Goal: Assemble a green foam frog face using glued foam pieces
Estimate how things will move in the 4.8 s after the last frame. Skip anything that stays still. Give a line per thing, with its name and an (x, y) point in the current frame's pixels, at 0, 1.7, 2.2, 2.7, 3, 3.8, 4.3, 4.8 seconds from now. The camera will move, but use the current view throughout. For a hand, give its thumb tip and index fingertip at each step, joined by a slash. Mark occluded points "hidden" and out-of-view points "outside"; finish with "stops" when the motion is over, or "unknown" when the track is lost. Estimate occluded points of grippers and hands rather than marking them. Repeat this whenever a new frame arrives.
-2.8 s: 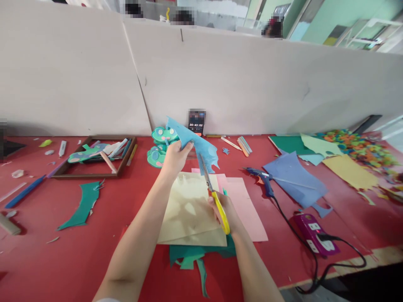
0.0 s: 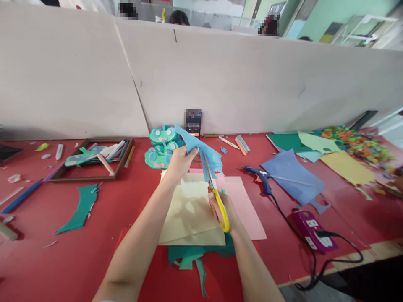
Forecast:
light blue foam sheet: (203, 149) (203, 157) (205, 157) (205, 159) (206, 159) (207, 160) stops
scissors with yellow and red handles: (213, 190) hidden (237, 176) (239, 176) (239, 175) (239, 176) (239, 178) (216, 204)
left hand: (200, 148)/(202, 151) (197, 160)/(197, 165) (198, 161)/(190, 168) (199, 162)/(197, 167) (200, 161)/(199, 166) (200, 162)/(199, 168) (199, 160)/(199, 165) (200, 155)/(201, 159)

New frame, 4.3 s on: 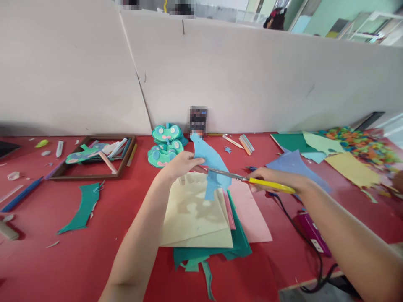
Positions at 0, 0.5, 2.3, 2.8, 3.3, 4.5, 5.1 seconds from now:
light blue foam sheet: (212, 159) (214, 162) (230, 149) stops
scissors with yellow and red handles: (247, 180) (223, 206) hidden (233, 206) stops
small blue foam strip: hidden (200, 187) (201, 187) (199, 191) hidden (196, 179) (199, 182)
right hand: (248, 191)/(258, 189) (228, 211)/(231, 204) (202, 181)/(206, 182) (200, 185)/(203, 184) (206, 181)/(205, 181) (205, 180)/(203, 177) (201, 181)/(200, 184)

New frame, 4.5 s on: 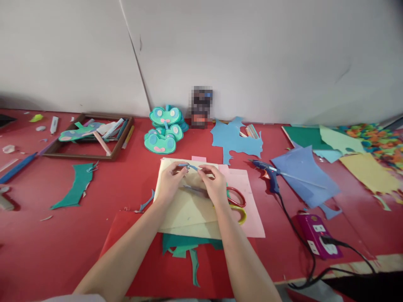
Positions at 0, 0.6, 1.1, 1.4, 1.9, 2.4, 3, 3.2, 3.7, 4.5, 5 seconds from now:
small blue foam strip: (191, 168) (194, 172) (193, 173) (191, 173) (190, 170) (198, 169) (199, 171) (199, 171) stops
left hand: (187, 167)/(188, 164) (188, 170)/(195, 167) (191, 171)/(193, 167) (190, 169)/(191, 166) (187, 166)/(187, 166) (193, 171)/(195, 168) (196, 175)/(196, 176) (196, 173)/(196, 176) (196, 175)/(197, 176) (195, 174)/(197, 175) (195, 173)/(194, 178)
right hand: (201, 170)/(199, 167) (196, 171)/(195, 173) (196, 173)/(194, 174) (196, 172)/(193, 175) (193, 174)/(193, 172) (205, 167)/(200, 168) (205, 167)/(200, 168) (205, 167)/(199, 167) (202, 168)/(199, 170) stops

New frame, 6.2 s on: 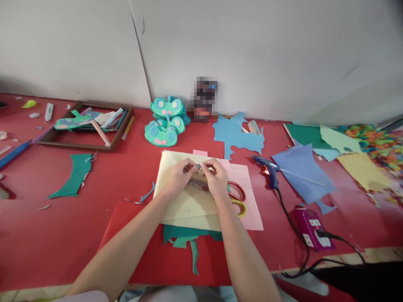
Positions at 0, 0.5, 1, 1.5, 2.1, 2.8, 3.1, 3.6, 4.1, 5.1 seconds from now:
scissors with yellow and red handles: (230, 195) (205, 187) (216, 189) (239, 185) (244, 185) stops
small blue foam strip: (198, 167) (192, 157) (192, 158) (193, 159) (195, 159) (198, 165) (198, 166) (197, 167) (207, 158) (197, 168)
green foam frog face: (161, 135) (161, 135) (161, 135) (161, 135) (161, 135) (161, 135) (161, 135) (174, 117) (194, 157) (193, 157)
left hand: (197, 166)/(197, 170) (190, 161)/(190, 163) (189, 161)/(191, 162) (190, 162)/(192, 163) (192, 162)/(193, 164) (162, 146)/(159, 142) (150, 136)/(142, 133) (159, 128)/(156, 129) (180, 157)/(179, 156) (191, 162)/(190, 165)
right hand: (203, 164)/(202, 167) (204, 181)/(204, 174) (216, 192)/(219, 188) (238, 175)/(240, 175) (212, 157)/(208, 165) (204, 159)/(196, 161) (204, 159)/(195, 161) (203, 160)/(194, 163) (215, 158)/(209, 155) (205, 161)/(196, 166)

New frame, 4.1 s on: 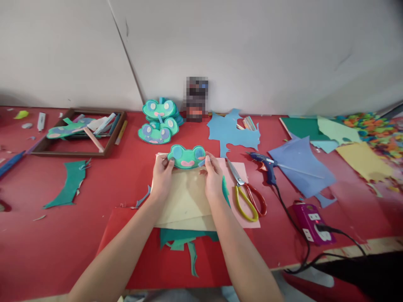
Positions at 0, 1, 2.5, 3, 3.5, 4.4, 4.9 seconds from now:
small blue foam strip: (201, 159) (191, 169) (216, 164) (220, 165) (193, 167) (183, 166) (184, 167)
green foam frog face: (187, 158) (186, 159) (195, 179) (195, 179) (189, 181) stops
left hand: (174, 159)/(173, 158) (185, 163)/(185, 166) (188, 170)/(189, 164) (185, 173)/(188, 168) (185, 170)/(185, 164) (180, 162)/(181, 169) (184, 165)/(184, 169)
right hand: (209, 157)/(204, 155) (198, 162)/(190, 167) (220, 157)/(216, 162) (229, 159)/(219, 163) (199, 162)/(191, 160) (191, 167)/(189, 167) (189, 168)/(188, 169)

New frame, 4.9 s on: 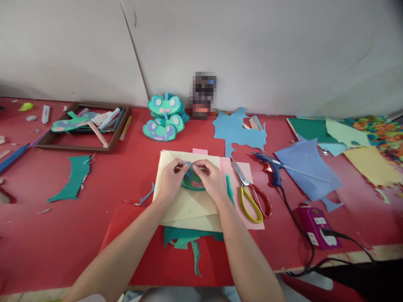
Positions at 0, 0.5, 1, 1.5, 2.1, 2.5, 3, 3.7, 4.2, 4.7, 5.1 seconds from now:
small blue foam strip: (189, 165) (215, 152) (228, 156) (231, 154) (201, 160) (204, 161) (202, 167) stops
green foam frog face: (194, 180) (194, 180) (193, 166) (198, 178) stops
blue hot glue gun: (273, 164) (273, 164) (273, 164) (273, 164) (273, 164) (273, 164) (274, 165) (270, 149) (232, 166) (218, 177) (224, 170)
left hand: (189, 163)/(189, 167) (185, 163)/(181, 155) (182, 160)/(180, 151) (186, 170)/(190, 164) (197, 173)/(199, 165) (204, 160)/(204, 159) (202, 163)/(201, 165) (200, 166)/(201, 166) (202, 167)/(202, 169) (205, 173)/(203, 174) (204, 170)/(200, 175)
right hand: (195, 166)/(194, 167) (217, 157)/(216, 157) (230, 156)/(230, 156) (234, 155)/(235, 156) (207, 164)/(209, 166) (210, 164)/(209, 166) (285, 173)/(283, 172) (267, 156)/(269, 156) (225, 174)/(228, 165) (216, 183)/(214, 169) (214, 180)/(220, 167)

